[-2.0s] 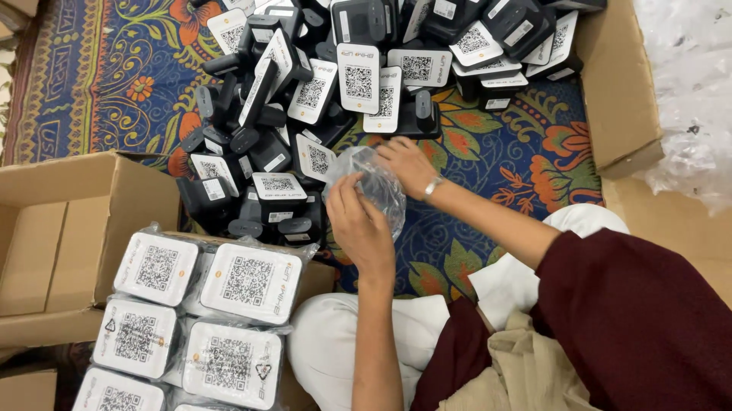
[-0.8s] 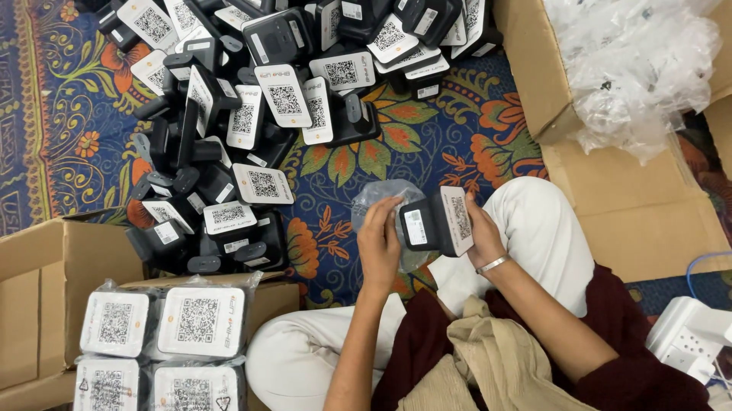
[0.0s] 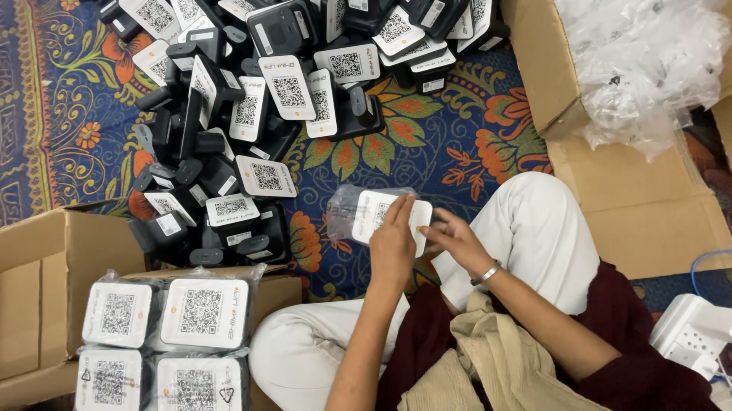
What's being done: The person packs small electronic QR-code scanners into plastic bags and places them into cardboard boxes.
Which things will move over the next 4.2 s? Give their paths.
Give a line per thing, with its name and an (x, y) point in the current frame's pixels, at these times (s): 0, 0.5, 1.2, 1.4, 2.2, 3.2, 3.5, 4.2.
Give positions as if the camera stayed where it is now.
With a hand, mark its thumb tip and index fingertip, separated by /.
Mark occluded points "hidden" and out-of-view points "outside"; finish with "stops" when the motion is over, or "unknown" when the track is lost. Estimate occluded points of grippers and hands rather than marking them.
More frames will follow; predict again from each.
black QR scanner with white face: (389, 221) (386, 222) (413, 252) (403, 252) (398, 246) (403, 249) (403, 246) (311, 308)
clear plastic bag: (364, 215) (384, 223) (412, 240) (404, 235) (395, 221) (401, 241) (403, 242) (311, 308)
left hand: (401, 226)/(409, 195) (426, 235)/(433, 203) (394, 221)/(400, 199) (364, 228)/(382, 197) (370, 223)/(347, 194) (392, 213)/(382, 203) (413, 228)/(397, 215) (272, 258)/(286, 260)
right hand: (427, 229)/(421, 213) (414, 226)/(416, 218) (411, 225)/(419, 227) (435, 207)/(414, 215) (429, 236)/(429, 187) (397, 215)/(393, 214) (401, 213)/(398, 212) (363, 333)/(311, 309)

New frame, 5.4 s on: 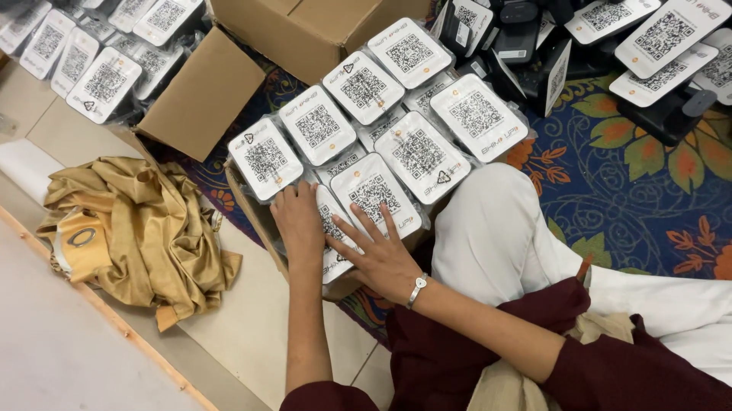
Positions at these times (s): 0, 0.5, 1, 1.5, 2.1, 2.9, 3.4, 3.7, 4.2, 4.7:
clear plastic bag: hidden hidden hidden hidden (682, 317) (640, 285) (649, 278) (638, 266) (627, 257) (650, 253)
left hand: (314, 185)/(309, 191) (346, 169)/(347, 152) outside outside (663, 245)/(655, 215) (626, 258)/(604, 243) (629, 264)/(616, 255) (639, 260)/(631, 240) (603, 208)/(597, 213) (591, 200)/(591, 210)
right hand: (353, 273)/(326, 235) (381, 266)/(369, 233) outside outside (731, 342)/outside (668, 308)/(667, 297) (672, 306)/(669, 298) (653, 300)/(646, 288) (687, 307)/(659, 282) (670, 349)/outside

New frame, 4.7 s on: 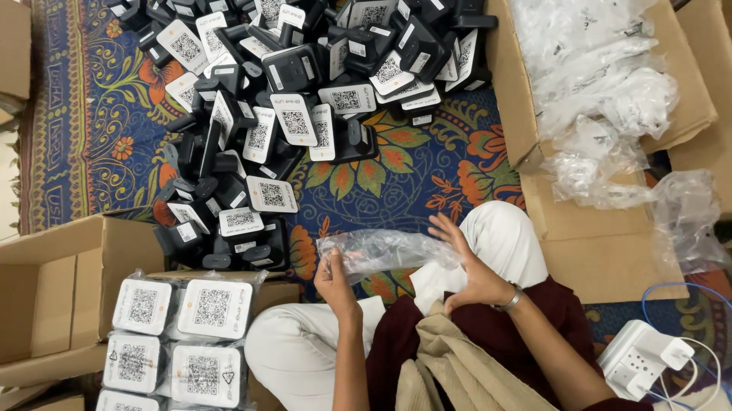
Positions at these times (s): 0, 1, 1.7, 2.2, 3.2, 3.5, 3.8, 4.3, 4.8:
black QR scanner with white face: (356, 139) (356, 139) (356, 139) (356, 139) (356, 139) (356, 139) (352, 138) (404, 201) (387, 241)
clear plastic bag: (387, 251) (415, 251) (418, 246) (389, 242) (393, 238) (369, 231) (356, 233) (353, 243) (347, 259)
left hand: (333, 251)/(345, 252) (354, 250)/(346, 230) (371, 255)/(363, 229) (340, 258)/(324, 238) (373, 252)/(372, 242) (350, 237)/(348, 233) (332, 241)/(332, 240) (332, 250)/(332, 249) (325, 264)/(322, 262)
right hand: (441, 310)/(441, 216) (490, 216)/(471, 216) (478, 222)/(465, 218) (509, 193)/(497, 192) (415, 198)/(412, 210) (375, 170)/(372, 149) (365, 148)/(348, 138) (393, 228)/(397, 200) (406, 263)/(383, 218)

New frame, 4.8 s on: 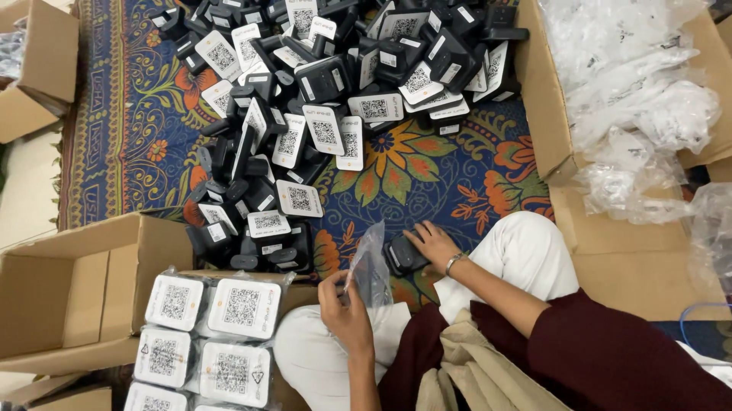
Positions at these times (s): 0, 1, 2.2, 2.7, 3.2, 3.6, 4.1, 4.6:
black QR scanner with white face: (406, 253) (482, 244) (405, 263) (402, 278) (394, 275) (402, 269) (402, 274) (415, 261)
clear plastic bag: (371, 272) (397, 269) (408, 265) (400, 254) (392, 251) (401, 242) (401, 260) (415, 257)
left hand: (349, 276)/(347, 274) (380, 261)/(375, 259) (444, 260)/(439, 255) (377, 262)/(381, 244) (353, 232)/(345, 215) (380, 240)/(377, 230) (388, 237)/(380, 221) (417, 250)/(403, 242)
right hand: (425, 276)/(403, 230) (510, 238)/(493, 229) (422, 260)/(421, 258) (417, 246)/(396, 245) (435, 223)/(436, 220) (422, 255)/(422, 221) (401, 240)/(398, 236) (423, 236)/(425, 234)

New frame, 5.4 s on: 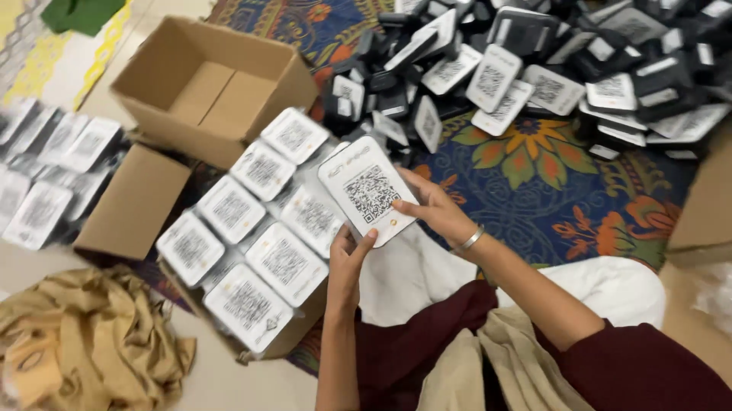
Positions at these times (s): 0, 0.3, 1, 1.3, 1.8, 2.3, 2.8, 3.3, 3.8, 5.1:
black QR scanner with white face: (367, 192) (240, 238) (176, 262) (167, 274) (192, 248) (194, 245) (191, 248) (197, 243) (195, 244) (199, 260)
clear plastic bag: (367, 192) (238, 239) (173, 262) (163, 274) (189, 248) (191, 244) (189, 247) (195, 242) (193, 243) (197, 259)
left hand: (373, 232)/(370, 216) (275, 259)/(270, 252) (200, 281)/(206, 280) (144, 283)/(121, 291) (178, 259)/(157, 254) (172, 260)/(159, 252) (160, 267)/(156, 257) (160, 258)/(161, 247) (155, 259)/(154, 250) (179, 289)/(164, 280)
right hand: (394, 204)/(389, 167) (267, 247)/(250, 210) (201, 259)/(177, 239) (188, 266)/(159, 250) (214, 232)/(193, 220) (222, 260)/(201, 232) (218, 261)/(192, 239) (221, 254)/(195, 239) (220, 258)/(192, 248) (230, 295)/(205, 268)

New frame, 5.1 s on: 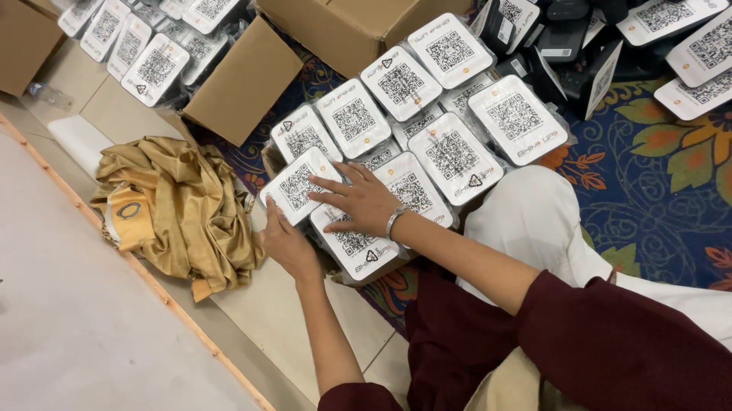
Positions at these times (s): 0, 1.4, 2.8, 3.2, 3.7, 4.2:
clear plastic bag: hidden outside (713, 384) (681, 333) (643, 304) (692, 309)
left hand: (279, 211)/(268, 197) outside (706, 321)/(725, 309) (699, 241)/(685, 242) (676, 203)/(658, 202) (724, 250)/(722, 216)
right hand: (328, 234)/(310, 198) outside (658, 408)/outside (641, 400)/(654, 405) (692, 374)/(688, 338) outside

